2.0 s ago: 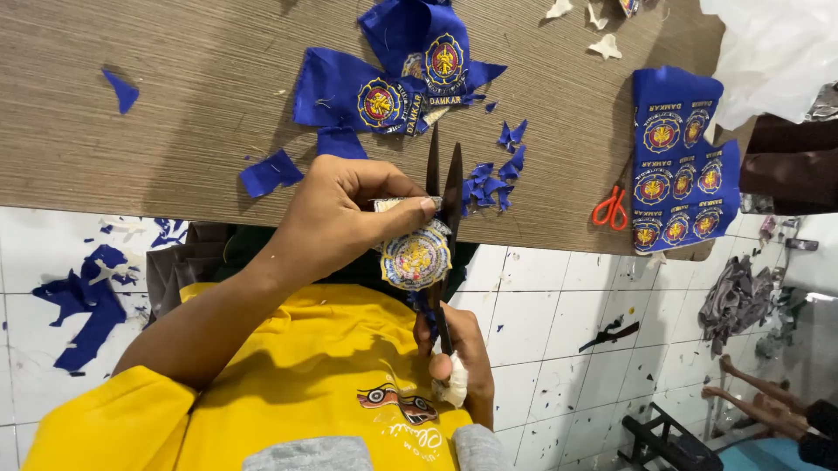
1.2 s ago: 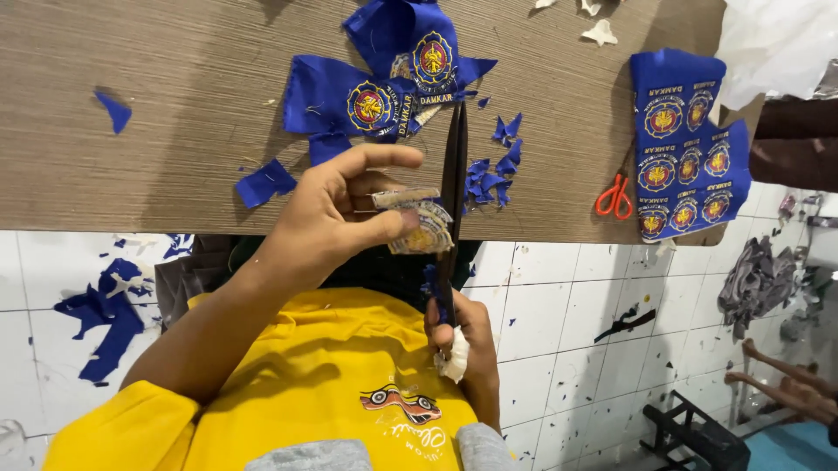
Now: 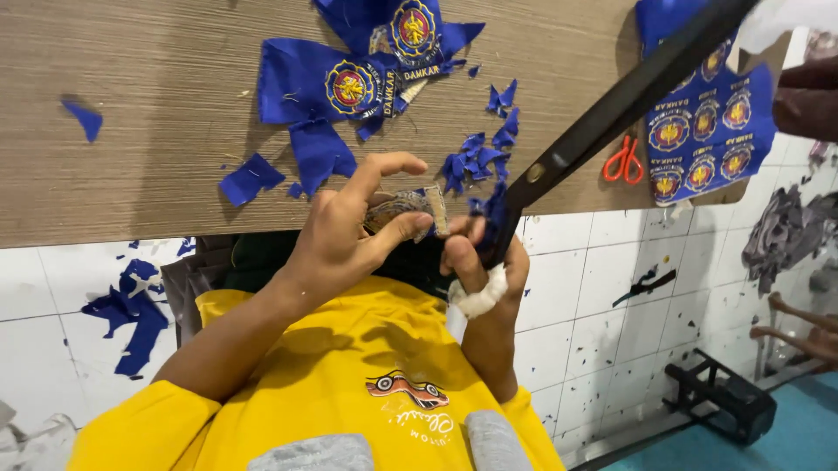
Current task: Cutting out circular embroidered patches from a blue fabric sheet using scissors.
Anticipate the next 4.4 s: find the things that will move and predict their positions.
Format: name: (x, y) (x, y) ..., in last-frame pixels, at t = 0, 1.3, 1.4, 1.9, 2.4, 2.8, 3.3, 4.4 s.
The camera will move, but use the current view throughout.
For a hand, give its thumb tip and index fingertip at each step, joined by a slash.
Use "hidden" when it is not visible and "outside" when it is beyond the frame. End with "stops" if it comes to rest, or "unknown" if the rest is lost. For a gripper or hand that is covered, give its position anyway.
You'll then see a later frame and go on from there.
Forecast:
large black scissors: (543, 167) (551, 169) (551, 169) (540, 172) (436, 251) (424, 246) (427, 232) (432, 232)
round embroidered patch: (409, 212) (413, 220) (413, 223) (401, 218) (340, 149) (356, 160) (367, 166) (372, 168)
left hand: (427, 220)/(419, 173) (436, 240)/(425, 167) (432, 238)/(424, 167) (422, 234)/(412, 171) (374, 171)/(311, 108) (394, 178)/(328, 130) (403, 181)/(338, 142) (410, 187)/(344, 148)
right hand: (454, 243)/(469, 241) (455, 235)/(482, 242) (454, 235)/(481, 242) (449, 235)/(470, 240) (466, 347)/(433, 315) (454, 353)/(433, 320) (452, 346)/(439, 316) (452, 343)/(441, 316)

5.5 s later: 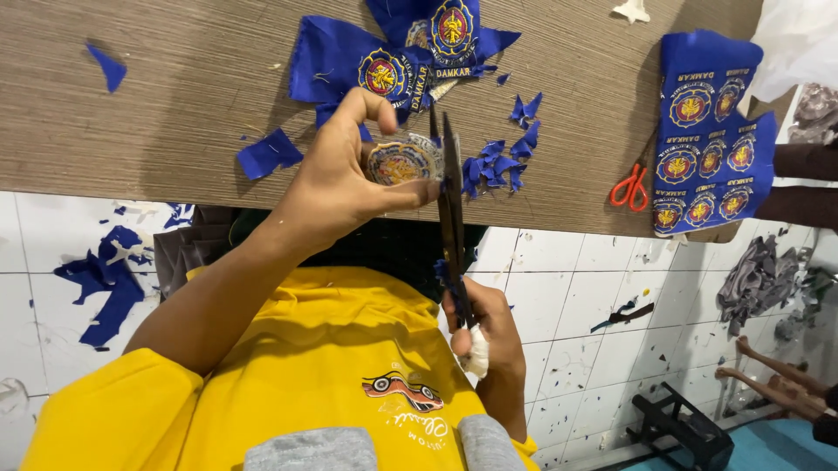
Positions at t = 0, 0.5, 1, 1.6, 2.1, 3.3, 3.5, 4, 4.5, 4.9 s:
large black scissors: (452, 235) (526, 214) (586, 186) (521, 220) (492, 246) (527, 241) (504, 234) (608, 201) (564, 208) (514, 227)
round embroidered patch: (403, 161) (417, 160) (445, 186) (417, 141) (404, 122) (406, 129) (418, 142) (457, 217) (443, 198) (436, 188)
left hand: (440, 188)/(391, 135) (431, 179)/(432, 131) (455, 204)/(461, 165) (430, 156)/(423, 129) (417, 136)/(397, 81) (420, 139)/(413, 108) (432, 149)/(427, 125) (471, 230)/(473, 198) (455, 203)/(455, 179) (445, 184)/(431, 147)
right hand: (472, 349)/(452, 318) (483, 295)/(473, 275) (471, 208)/(496, 225) (471, 291)/(494, 267) (456, 294)/(499, 307) (471, 293)/(499, 293) (463, 295)/(478, 288) (483, 217)/(504, 241) (495, 297)/(501, 251) (457, 311)/(473, 272)

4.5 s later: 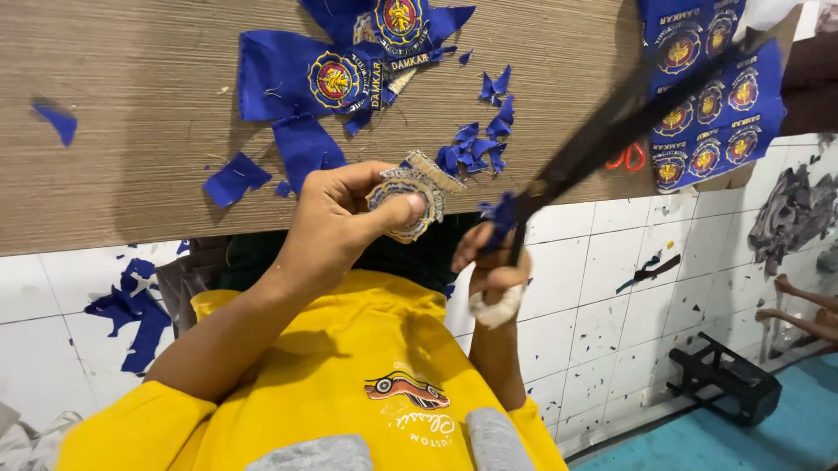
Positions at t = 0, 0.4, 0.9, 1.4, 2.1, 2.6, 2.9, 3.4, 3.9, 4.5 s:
large black scissors: (540, 188) (494, 213) (471, 238) (498, 234) (484, 240) (494, 223) (488, 216) (558, 178) (533, 161) (509, 180)
round embroidered patch: (409, 199) (399, 191) (358, 162) (356, 171) (370, 203) (391, 176) (383, 161) (433, 201) (429, 213) (388, 192)
left hand: (420, 203)/(418, 178) (406, 186)/(387, 149) (378, 167)/(320, 125) (362, 162)/(360, 137) (380, 186)/(382, 165) (386, 187)/(378, 156) (381, 201)/(392, 200) (407, 219)/(433, 221) (403, 253)/(390, 221) (397, 192)/(382, 176)
right hand: (484, 288)/(480, 243) (444, 308)/(461, 265) (437, 286)/(490, 306) (469, 283)/(498, 301) (456, 277)/(504, 303) (457, 276)/(466, 284) (452, 284)/(456, 282) (453, 253)/(465, 254) (449, 258)/(474, 236) (472, 260)/(466, 264)

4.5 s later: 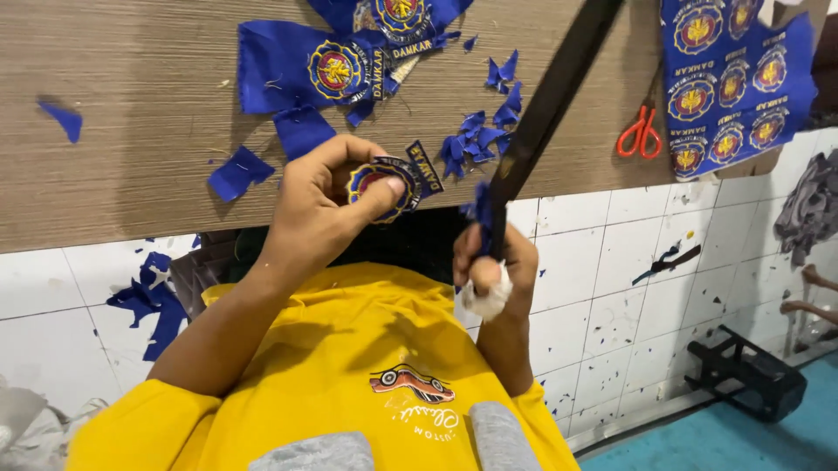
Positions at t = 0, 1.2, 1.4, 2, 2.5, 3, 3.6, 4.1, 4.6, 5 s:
large black scissors: (513, 170) (433, 242) (437, 240) (440, 240) (438, 241) (441, 240) (431, 250) (426, 240) (430, 240) (434, 240)
round embroidered patch: (390, 184) (362, 182) (369, 185) (371, 187) (368, 189) (366, 190) (365, 180) stops
left hand: (399, 184)/(384, 168) (387, 178)/(361, 154) (398, 184)/(368, 155) (403, 185)/(369, 152) (402, 187)/(362, 149) (402, 186)/(358, 145) (391, 176)/(338, 145) (392, 176)/(325, 149) (393, 174)/(319, 149) (395, 171)/(324, 144)
right hand: (474, 253)/(470, 257) (466, 354)/(446, 325) (467, 353)/(450, 327) (463, 352)/(456, 328) (465, 354)/(460, 328) (466, 353)/(461, 327) (463, 361)/(440, 335) (446, 359)/(435, 331) (445, 354)/(439, 330) (447, 353)/(445, 329)

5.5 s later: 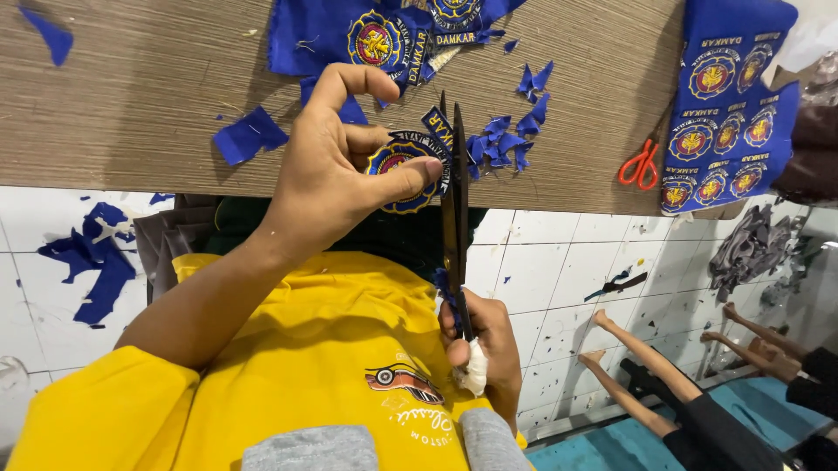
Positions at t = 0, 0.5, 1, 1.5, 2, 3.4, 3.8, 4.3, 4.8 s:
large black scissors: (454, 241) (456, 242) (457, 242) (457, 251) (508, 224) (608, 168) (595, 168) (544, 192) (532, 192)
round embroidered patch: (409, 167) (407, 168) (407, 169) (407, 161) (421, 200) (453, 225) (450, 229) outside outside
left hand: (440, 165)/(393, 103) (436, 172)/(396, 98) (434, 169)/(400, 94) (434, 166)/(421, 124) (452, 194)/(445, 190) (457, 262)/(478, 140) (449, 264)/(476, 200) outside outside
right hand: (465, 358)/(451, 330) (462, 357)/(455, 333) (461, 354)/(454, 333) (479, 370)/(432, 328) (499, 334)/(454, 269) (499, 235)/(517, 232) (477, 249)/(492, 242) (488, 230)/(485, 230) (475, 244)/(470, 241)

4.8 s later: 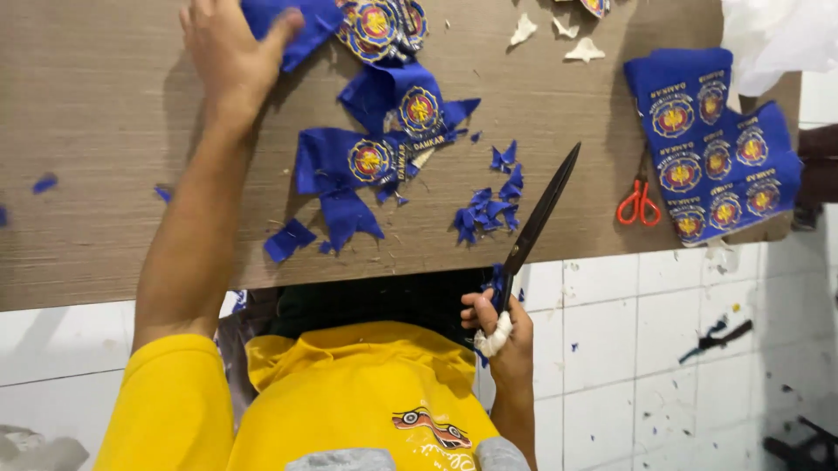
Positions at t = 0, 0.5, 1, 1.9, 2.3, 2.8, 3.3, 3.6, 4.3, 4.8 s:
large black scissors: (522, 246) (495, 244) (495, 244) (521, 266) (528, 265) (563, 292) (564, 292) (576, 299) (585, 304) (526, 275)
blue fabric piece with one emblem: (416, 105) (416, 105) (416, 105) (416, 105) (416, 105) (416, 105) (416, 105) (416, 105) (416, 105) (449, 100)
large plain blue fabric offcut: (295, 26) (290, 27) (229, 71) stops
jagged blue fabric scrap: (348, 220) (348, 220) (348, 220) (348, 220) (434, 202) (530, 237) hidden hidden hidden hidden
bunch of small blue clippings: (487, 212) (487, 212) (487, 212) (487, 212) (487, 212) (535, 238) (545, 288) hidden hidden hidden
left hand: (298, 32)/(243, 2) (280, 39)/(276, 76) (237, 68)/outside (316, 198)/(251, 154) (471, 306)/(450, 241) (514, 277)/(533, 226) (517, 295)/(547, 284) (530, 261)/(549, 202) (480, 141)/(478, 129) (447, 118)/(443, 97)
right hand: (481, 299)/(479, 297) (462, 298)/(461, 298) (461, 305)/(461, 305) (485, 311)/(481, 314) (492, 307)/(486, 309) (522, 320)/(514, 321) (521, 325)/(517, 326) (528, 327)/(525, 329) (532, 339)/(527, 339) (485, 327)/(484, 327)

